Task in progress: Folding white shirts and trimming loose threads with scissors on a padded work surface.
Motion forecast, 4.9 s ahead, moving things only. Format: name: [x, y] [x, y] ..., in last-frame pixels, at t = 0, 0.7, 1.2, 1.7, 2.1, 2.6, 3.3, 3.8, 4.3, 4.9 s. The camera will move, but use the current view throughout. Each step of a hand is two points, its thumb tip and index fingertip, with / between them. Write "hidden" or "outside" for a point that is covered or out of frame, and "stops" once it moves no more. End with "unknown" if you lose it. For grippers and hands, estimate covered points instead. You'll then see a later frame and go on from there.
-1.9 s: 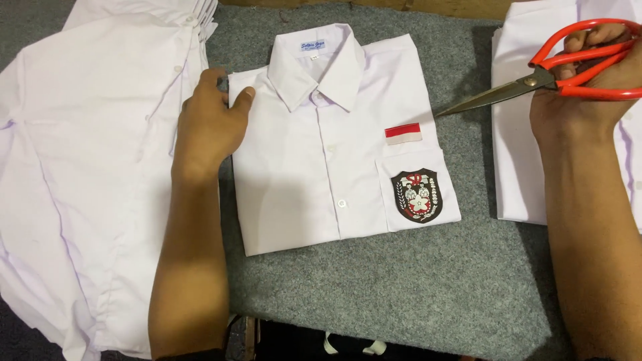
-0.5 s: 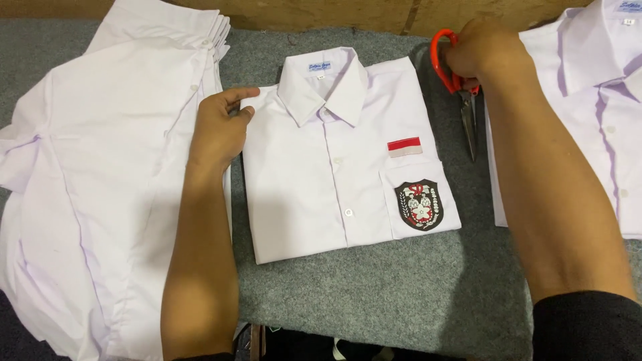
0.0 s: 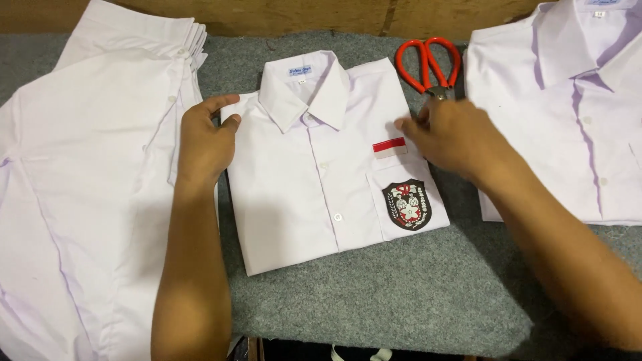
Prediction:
left hand: [234, 117]/[237, 99] [237, 112]/[234, 102] [238, 111]/[226, 94] [273, 81]/[273, 72] [253, 92]/[272, 82] [248, 86]/[287, 83] [258, 86]/[274, 78] [254, 104]/[254, 93] [254, 96]/[259, 96] [244, 85]/[240, 99]
right hand: [402, 124]/[422, 128] [403, 169]/[411, 164] [413, 130]/[429, 121] [323, 60]/[329, 60] [330, 71]/[326, 62] [306, 73]/[303, 66] [298, 116]/[309, 118] [303, 92]/[306, 103] [290, 87]/[298, 100] [290, 83]/[302, 104]

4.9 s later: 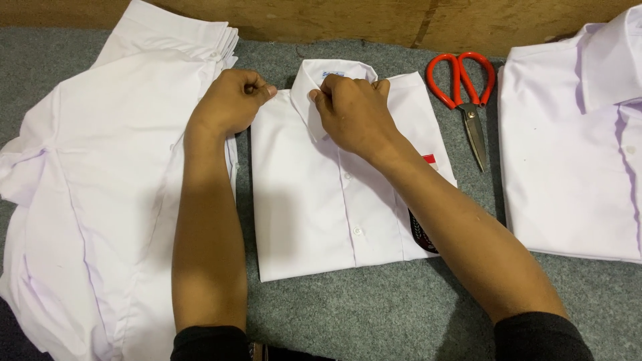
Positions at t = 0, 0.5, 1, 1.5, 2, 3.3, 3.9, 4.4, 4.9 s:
left hand: [273, 89]/[269, 102] [331, 103]/[342, 82] [350, 114]/[342, 118] [358, 93]/[343, 110] [343, 151]/[342, 113] [365, 111]/[360, 101] [310, 86]/[320, 82] [304, 87]/[311, 82] [317, 75]/[317, 73]
right hand: [320, 89]/[331, 111] [371, 90]/[348, 82] [366, 98]/[352, 95] [379, 159]/[393, 87] [383, 157]/[390, 84] [377, 68]/[378, 86] [394, 85]/[382, 92] [369, 78]/[382, 88] [367, 67]/[370, 72]

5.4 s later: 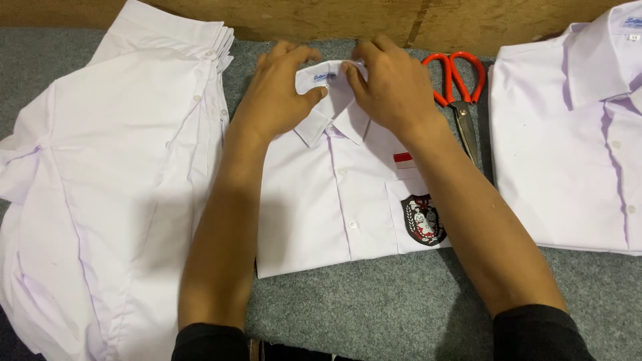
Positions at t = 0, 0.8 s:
left hand: [322, 89]/[322, 67] [325, 112]/[307, 103]
right hand: [346, 65]/[356, 61] [367, 81]/[357, 71]

